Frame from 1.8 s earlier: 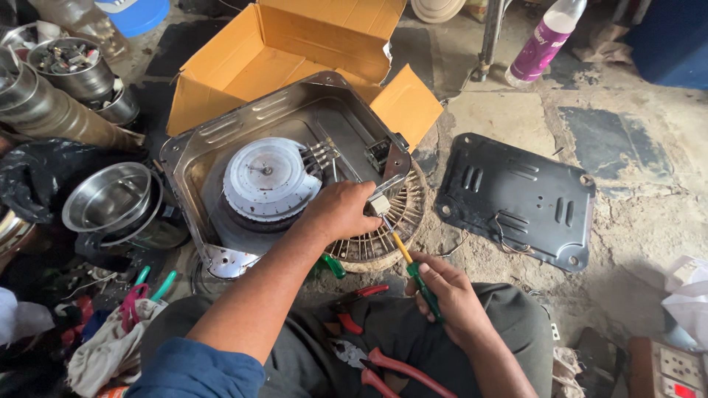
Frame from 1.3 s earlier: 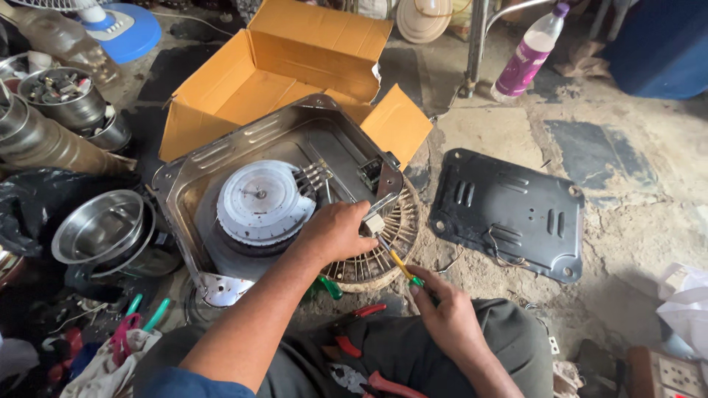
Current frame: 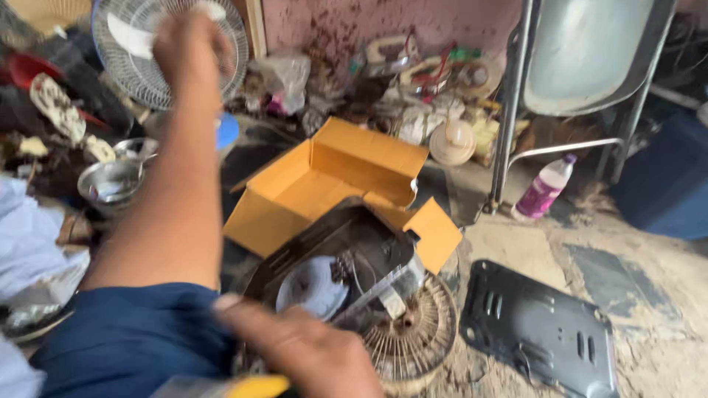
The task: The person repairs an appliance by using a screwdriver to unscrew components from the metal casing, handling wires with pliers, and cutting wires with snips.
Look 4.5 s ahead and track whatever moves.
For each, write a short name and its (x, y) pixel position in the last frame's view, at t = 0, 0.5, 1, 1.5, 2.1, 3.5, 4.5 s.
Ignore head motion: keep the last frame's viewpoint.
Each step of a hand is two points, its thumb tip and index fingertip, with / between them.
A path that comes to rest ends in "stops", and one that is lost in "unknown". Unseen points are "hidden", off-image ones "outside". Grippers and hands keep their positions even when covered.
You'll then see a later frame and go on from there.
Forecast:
metal appliance casing with white round plate: (332, 271) (332, 271) (230, 309) (252, 296) (337, 260) (406, 262) (409, 256)
green-handled screwdriver with yellow shaft: (257, 387) (416, 359) (462, 351) (382, 314) (444, 307) (438, 376) (452, 360)
left hand: (234, 52)/(233, 60) (311, 287)/(303, 272) (313, 340)/(296, 299) (302, 337)/(307, 333) (365, 309)/(370, 309) (405, 306)/(408, 298) (407, 307)/(410, 300)
right hand: (260, 386)/(273, 322) (450, 376)/(460, 355) (422, 361)/(429, 340) (355, 293)/(364, 298) (429, 273)/(423, 284) (450, 372)/(434, 357) (451, 371)/(453, 350)

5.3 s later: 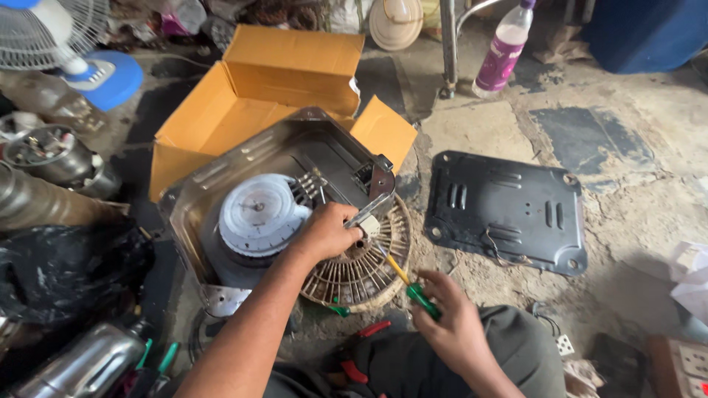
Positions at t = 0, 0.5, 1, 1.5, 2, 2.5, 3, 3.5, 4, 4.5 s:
metal appliance casing with white round plate: (279, 206) (279, 203) (279, 202) (281, 199) (273, 201) (273, 195) (293, 202) (276, 201) (277, 203) (276, 213)
green-handled screwdriver with yellow shaft: (409, 286) (410, 260) (404, 258) (402, 260) (404, 271) (403, 268) (414, 251) (366, 206) (349, 201) (348, 216)
left hand: (360, 233)/(361, 222) (346, 216)/(351, 207) (346, 217)/(351, 207) (348, 217)/(352, 207) (353, 225)/(357, 214) (355, 223)/(359, 215) (312, 189)/(321, 176) (296, 184)/(302, 171) (299, 190)/(307, 178) (299, 198)/(301, 189)
right hand: (415, 305)/(417, 274) (424, 284)/(431, 263) (417, 279)/(418, 264) (410, 278)/(410, 259) (410, 277)/(405, 259) (408, 280)/(405, 256) (426, 264)/(439, 250) (380, 223)/(394, 212) (357, 221)/(367, 209) (358, 230)/(370, 216)

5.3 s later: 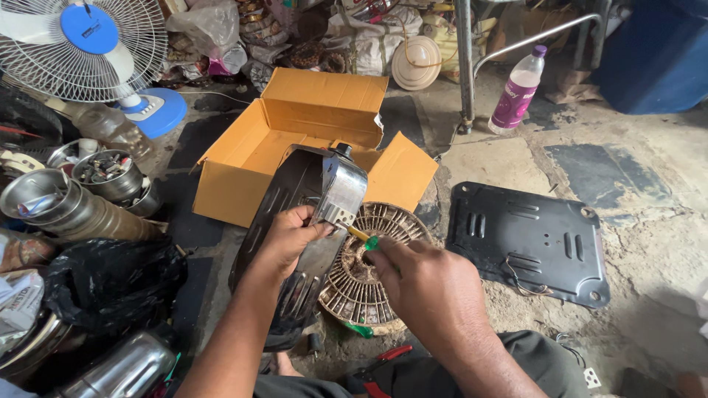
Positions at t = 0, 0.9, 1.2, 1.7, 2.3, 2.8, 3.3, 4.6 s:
metal appliance casing with white round plate: (297, 234) (284, 233) (283, 234) (281, 237) (279, 238) (276, 239) (259, 242) (231, 271)
green-handled screwdriver with yellow shaft: (372, 243) (363, 243) (363, 242) (362, 241) (353, 239) (363, 245) (384, 232) (357, 233)
left hand: (329, 226)/(330, 218) (327, 226)/(328, 218) (325, 227)/(327, 218) (326, 229)/(328, 221) (327, 231)/(328, 222) (325, 234)/(329, 224) (322, 232)/(315, 206) (307, 267)/(310, 256)
right hand: (375, 258)/(382, 244) (379, 264)/(383, 248) (391, 265)/(380, 236) (379, 264)/(379, 247) (378, 264)/(373, 242) (377, 260)/(386, 247) (361, 244)/(373, 243) (342, 239)/(353, 243)

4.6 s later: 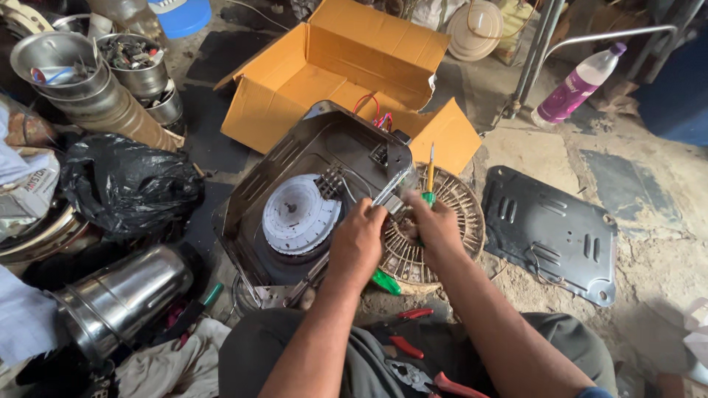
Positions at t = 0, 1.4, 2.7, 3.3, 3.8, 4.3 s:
metal appliance casing with white round plate: (315, 205) (289, 239) stops
green-handled screwdriver with yellow shaft: (428, 197) hidden (447, 233) stops
teal-handled long-nose pliers: (210, 298) (210, 298) (210, 298) (210, 298) (173, 317) (90, 358)
dirty off-white rag: (183, 363) outside outside stops
left hand: (377, 219)/(381, 209) (210, 382)/(205, 372) outside outside (254, 327)/(251, 323) (20, 390)/(22, 366)
right hand: (412, 200)/(417, 206) (424, 345)/(411, 317) (426, 325)/(419, 307) (431, 333)/(426, 316) unknown

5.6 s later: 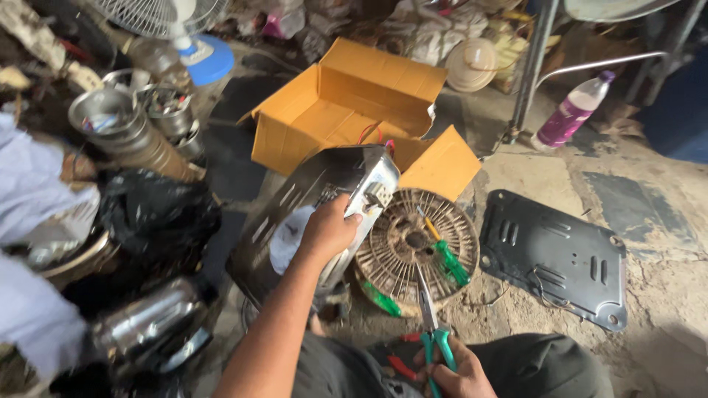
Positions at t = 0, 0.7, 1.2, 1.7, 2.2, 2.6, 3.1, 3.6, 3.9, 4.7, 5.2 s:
metal appliance casing with white round plate: (315, 227) (308, 232) (305, 234) (304, 237) (313, 234) (313, 230) (311, 232) (314, 232) (313, 230) (314, 238) (317, 247)
teal-handled long-nose pliers: (434, 332) (410, 249) (412, 248) (435, 232) (457, 204) (454, 190) (453, 191) (457, 188) (454, 185) (447, 232) (433, 242)
left hand: (359, 217)/(349, 209) (373, 205)/(366, 206) (373, 206)/(366, 205) (374, 206)/(368, 205) (388, 207)/(381, 206) (388, 208)/(380, 208) (385, 211)/(375, 206) (385, 214)/(378, 205) (385, 212)/(377, 203) (388, 211)/(380, 206) (392, 208)/(385, 201)
right hand: (434, 370)/(426, 343) (413, 279)/(410, 264) (415, 276)/(413, 264) (456, 256)/(448, 251) (482, 221)/(475, 219) (480, 199)/(483, 202) (480, 202)/(479, 207) (480, 195)/(485, 201) (476, 191)/(475, 196) (466, 262)/(462, 242) (445, 270)/(438, 253)

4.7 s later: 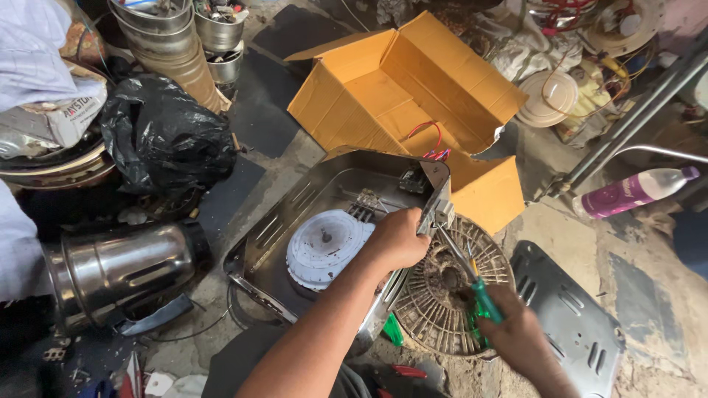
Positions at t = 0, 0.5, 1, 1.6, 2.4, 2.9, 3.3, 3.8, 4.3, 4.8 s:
metal appliance casing with white round plate: (337, 238) (338, 244) (332, 246) (339, 241) (351, 242) (352, 240) (349, 246) (352, 253) (347, 253) (347, 247)
teal-handled long-nose pliers: (473, 281) (463, 290) (477, 283) (510, 241) (516, 227) (493, 289) (488, 288) (505, 286) (496, 278) (483, 282)
left hand: (426, 238)/(417, 227) (430, 235)/(423, 222) (423, 211)/(424, 216) (432, 213)/(431, 225) (435, 242)/(431, 225) (433, 251)/(428, 238) (432, 250)/(426, 239) (441, 254)/(433, 235) (428, 262)/(430, 228) (425, 262)/(418, 219)
right hand: (481, 320)/(483, 295) (463, 325)/(460, 303) (490, 316)/(484, 295) (543, 263)/(529, 259) (549, 243)/(538, 236) (510, 321)/(505, 296) (501, 330)/(494, 312) (528, 325)/(522, 308) (512, 317)/(503, 300) (498, 326)/(491, 305)

